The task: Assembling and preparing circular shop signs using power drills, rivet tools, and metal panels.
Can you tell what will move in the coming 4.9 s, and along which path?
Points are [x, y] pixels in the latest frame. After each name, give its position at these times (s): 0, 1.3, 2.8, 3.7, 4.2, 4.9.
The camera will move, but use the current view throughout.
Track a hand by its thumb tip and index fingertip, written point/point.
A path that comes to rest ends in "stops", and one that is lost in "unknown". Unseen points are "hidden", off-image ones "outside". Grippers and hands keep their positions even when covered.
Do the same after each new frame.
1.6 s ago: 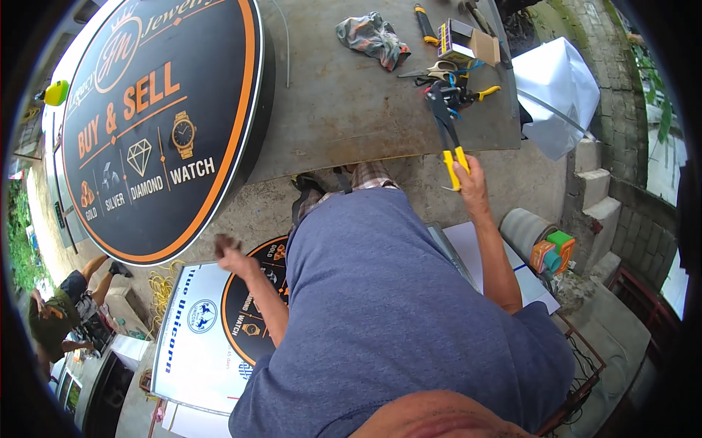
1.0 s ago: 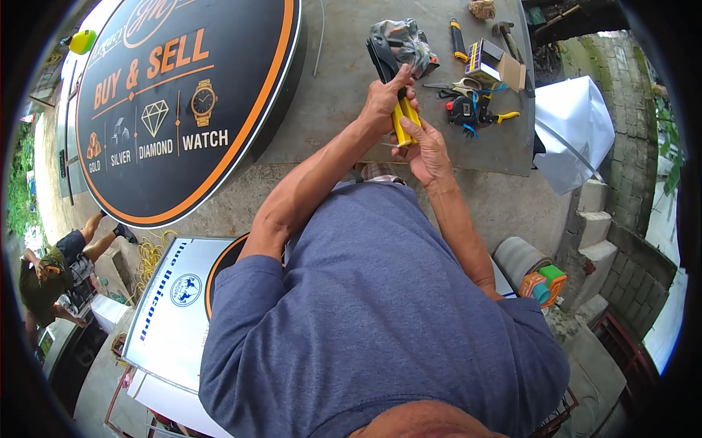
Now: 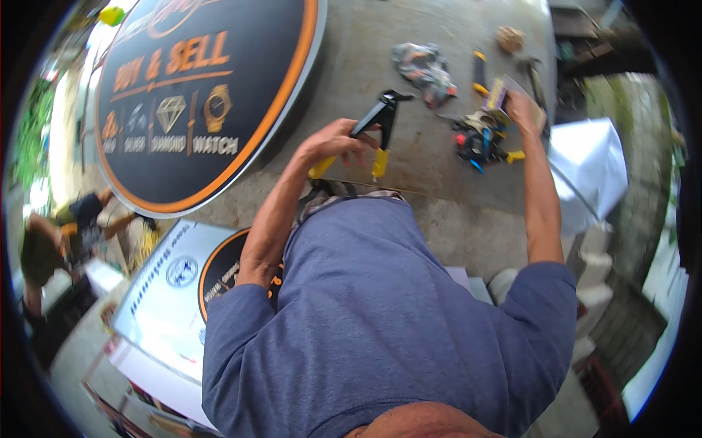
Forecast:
black rivet gun with yellow handles: [380, 118] [351, 128] [344, 129] stops
bunch of silver rivets: hidden [513, 85] [393, 123] stops
left hand: [369, 148]/[376, 128] [340, 137]/[330, 128] [335, 139]/[327, 131] [335, 142]/[329, 136] [330, 143]/[322, 137] [331, 143]/[323, 134]
right hand: [508, 97]/[505, 94] [511, 87]/[513, 85] [425, 114]/[423, 108] [516, 114]/[521, 115] [511, 114]/[511, 110] [501, 115]/[505, 110]

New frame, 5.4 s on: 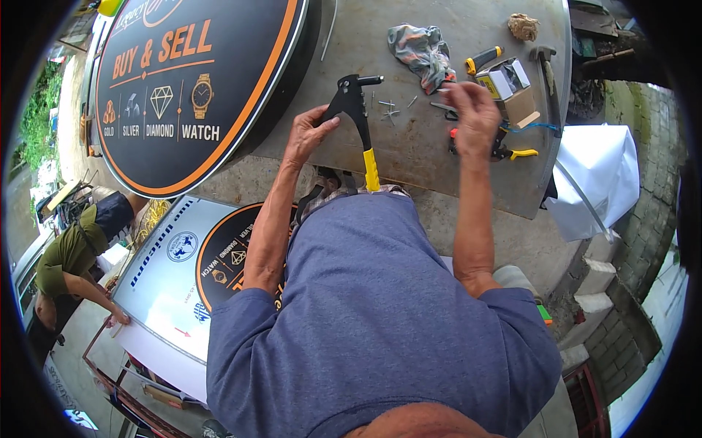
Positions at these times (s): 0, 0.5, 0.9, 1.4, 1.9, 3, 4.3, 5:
black rivet gun with yellow handles: [350, 103] [353, 97] [351, 99] [348, 94] [411, 79] [353, 122] stops
large round jewelry sign with metal rim: [189, 71] [189, 71] [189, 71] [189, 71] [189, 71] [195, 60] [215, 49] [228, 63]
single silver rivet: [443, 90] [390, 69] [388, 71] [385, 61] hidden hidden hidden hidden
left hand: [339, 121]/[339, 111] [344, 116]/[346, 108] [344, 117]/[347, 111] [343, 115]/[346, 107] [274, 154]/[283, 150] [154, 190]/[154, 187] [140, 177]/[138, 176] [144, 186]/[139, 181]
right hand: [457, 88]/[459, 85] [408, 63]/[410, 59] [403, 64]/[407, 60] [385, 102]/[388, 89] [437, 108]/[438, 94] outside outside outside

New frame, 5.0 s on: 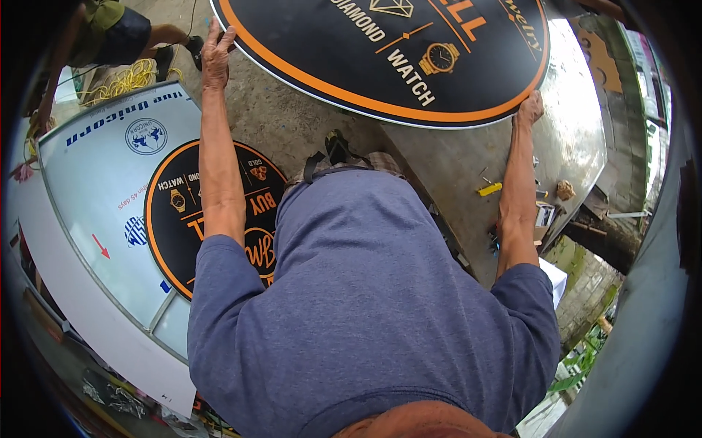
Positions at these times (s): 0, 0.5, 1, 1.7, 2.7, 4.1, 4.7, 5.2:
large round jewelry sign with metal rim: [406, 27] [412, 8] outside outside [403, 3] stops
left hand: [233, 28]/[223, 17] [229, 18]/[220, 11] [232, 19]/[217, 13] [236, 20]/[226, 11] [238, 17]/[230, 7] [235, 23]/[229, 19] [241, 29]/[233, 19] [250, 48]/[248, 40]
right hand: [538, 92]/[527, 88] [541, 91]/[541, 87] stops

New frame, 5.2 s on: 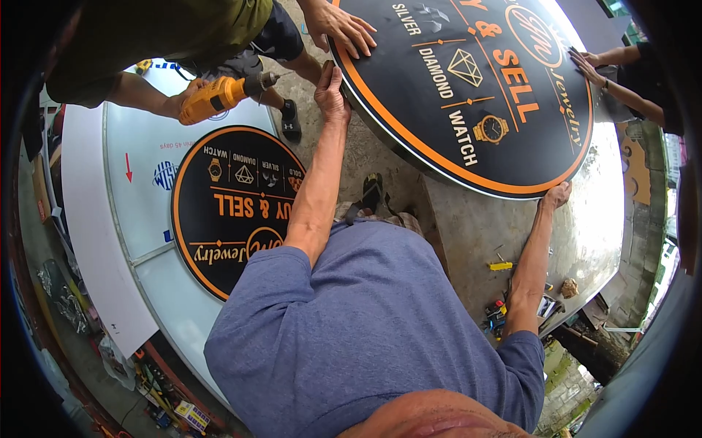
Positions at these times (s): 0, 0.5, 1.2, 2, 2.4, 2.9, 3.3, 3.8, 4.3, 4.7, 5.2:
black rivet gun with yellow handles: [505, 266] [505, 266] [505, 266] [505, 266] [519, 262] [522, 273] [527, 268] [494, 240] [483, 228] stops
large round jewelry sign with metal rim: [472, 77] [474, 87] [463, 125] [476, 101] [481, 102] [484, 99] [472, 108] [501, 100] [469, 100] [452, 93] [450, 89]
left hand: [335, 67]/[335, 60] [351, 93]/[342, 88] [425, 156]/[370, 112] [419, 161]/[369, 109] [422, 162]/[371, 110] [423, 163]/[373, 114] [424, 168]/[376, 114] [440, 177]/[386, 115] [452, 169]/[393, 113] stops
right hand: [567, 183]/[569, 180] [564, 180]/[567, 177] [560, 174]/[563, 171] [517, 281]/[530, 286] [512, 255]/[532, 278] [516, 284]/[544, 286] [541, 299]/[534, 265] [495, 250]/[505, 230] [474, 240]/[494, 221] stops

